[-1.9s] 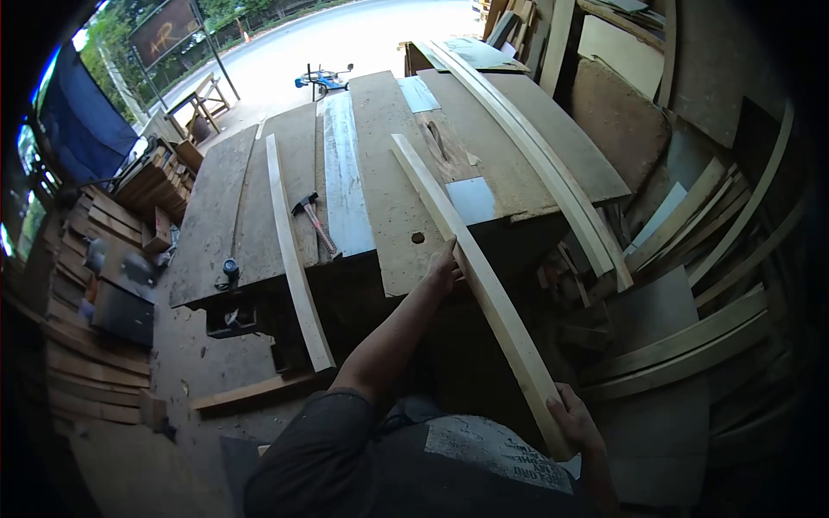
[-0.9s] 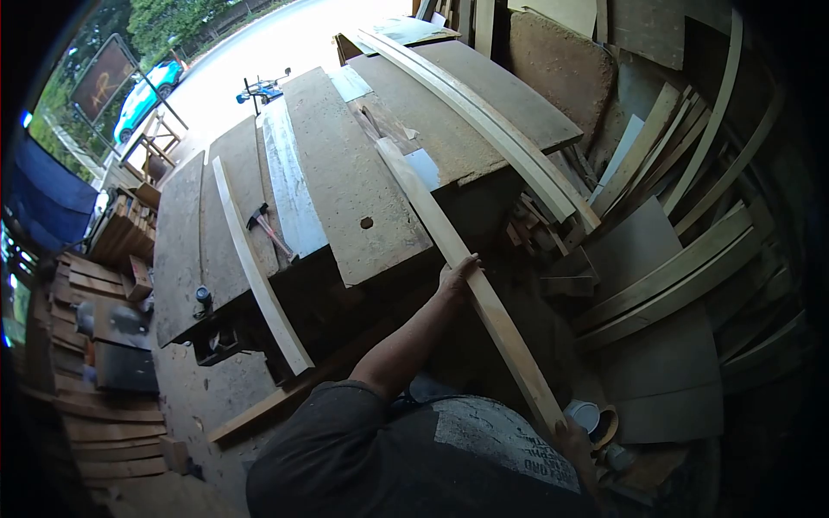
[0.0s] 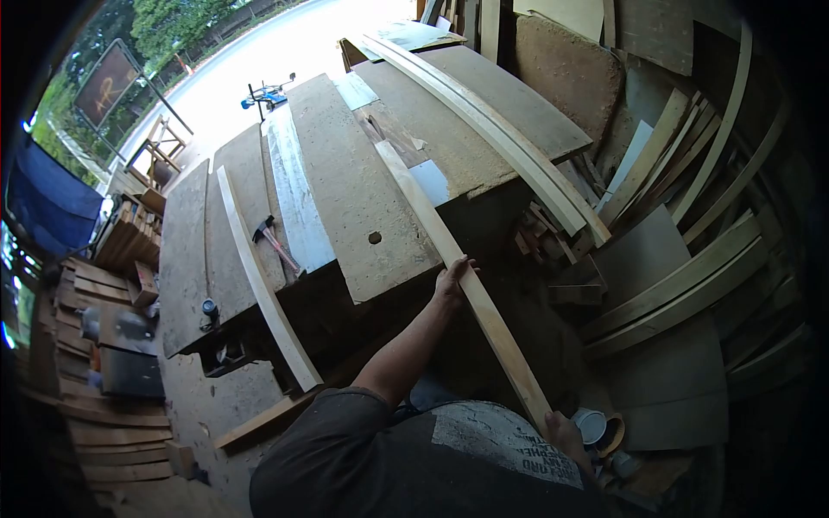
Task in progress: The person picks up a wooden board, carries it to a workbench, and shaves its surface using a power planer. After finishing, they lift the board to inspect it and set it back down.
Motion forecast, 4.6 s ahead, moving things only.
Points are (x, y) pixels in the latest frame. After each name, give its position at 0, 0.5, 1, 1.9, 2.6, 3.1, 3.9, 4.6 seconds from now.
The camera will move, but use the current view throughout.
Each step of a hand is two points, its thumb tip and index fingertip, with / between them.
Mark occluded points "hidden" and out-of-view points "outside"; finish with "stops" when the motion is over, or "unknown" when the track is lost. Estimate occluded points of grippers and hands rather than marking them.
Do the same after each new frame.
long pale wooden board: (462, 269) (454, 257) (442, 238) (415, 199) (399, 173) (385, 154) (399, 123) (525, 219)
left hand: (464, 257)/(467, 258) (465, 278)/(442, 270) (454, 258)/(437, 234) (425, 212)/(409, 194) (409, 189)/(396, 174) (419, 216)/(408, 198) (378, 130)/(391, 137) (495, 212)/(506, 191)
right hand: (550, 415)/(551, 424) (539, 396)/(542, 405) (523, 364)/(527, 375) (491, 306)/(497, 324) (464, 262)/(473, 281) (435, 216)/(447, 235) (476, 254)/(462, 271) (736, 310)/(766, 298)

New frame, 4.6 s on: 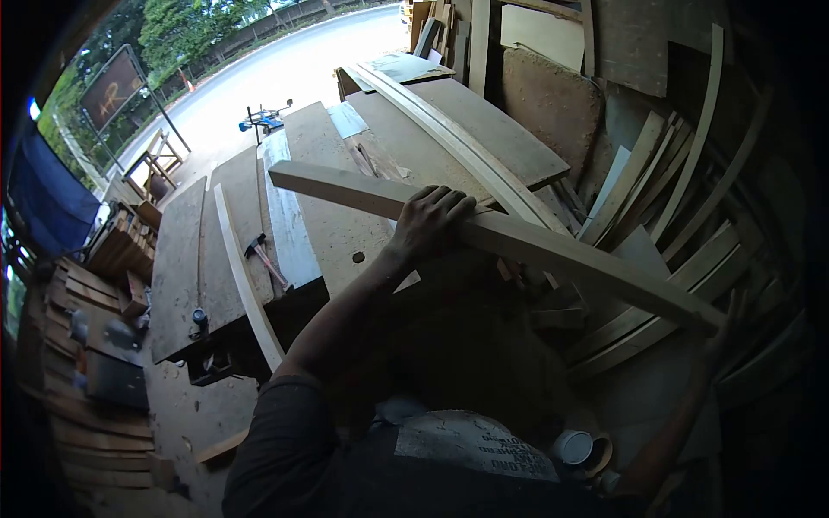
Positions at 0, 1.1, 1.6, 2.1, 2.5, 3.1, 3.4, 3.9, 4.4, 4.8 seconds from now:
long pale wooden board: (486, 231) (429, 271) (423, 263) (413, 251) (402, 231) (388, 211) (381, 198) (365, 173) (361, 161) (353, 194)
left hand: (460, 226)/(468, 206) (442, 273)/(432, 259) (436, 264)/(426, 247) (453, 309)/(432, 278) (440, 288)/(418, 258) (424, 261)/(404, 233) (413, 242)/(394, 221) (402, 244)/(386, 230) (392, 234)/(377, 227) (337, 192)/(348, 203)
right hand: (705, 306)/(735, 289) (527, 427)/(525, 430) (514, 409)/(513, 411) (490, 364)/(489, 370) (471, 333)/(472, 344) (451, 300)/(455, 314) (438, 278)/(443, 294) (408, 227)/(416, 244) (395, 195)/(409, 216) (417, 280)/(426, 290)

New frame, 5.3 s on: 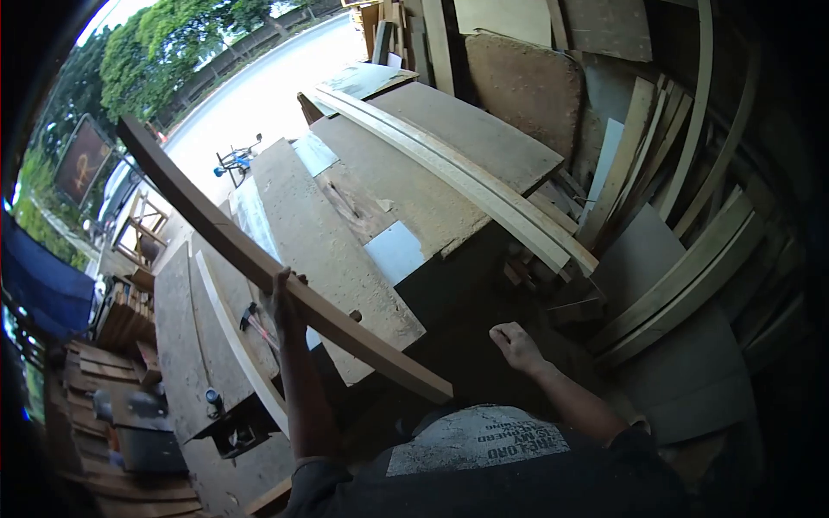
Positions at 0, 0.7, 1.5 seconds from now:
long pale wooden board: (278, 282) (252, 231) (259, 327)
left hand: (284, 268)/(279, 269) (286, 254)/(268, 253) (308, 341)/(286, 355)
right hand: (493, 333)/(495, 331) (546, 204)/(549, 213) (515, 237)/(515, 242)

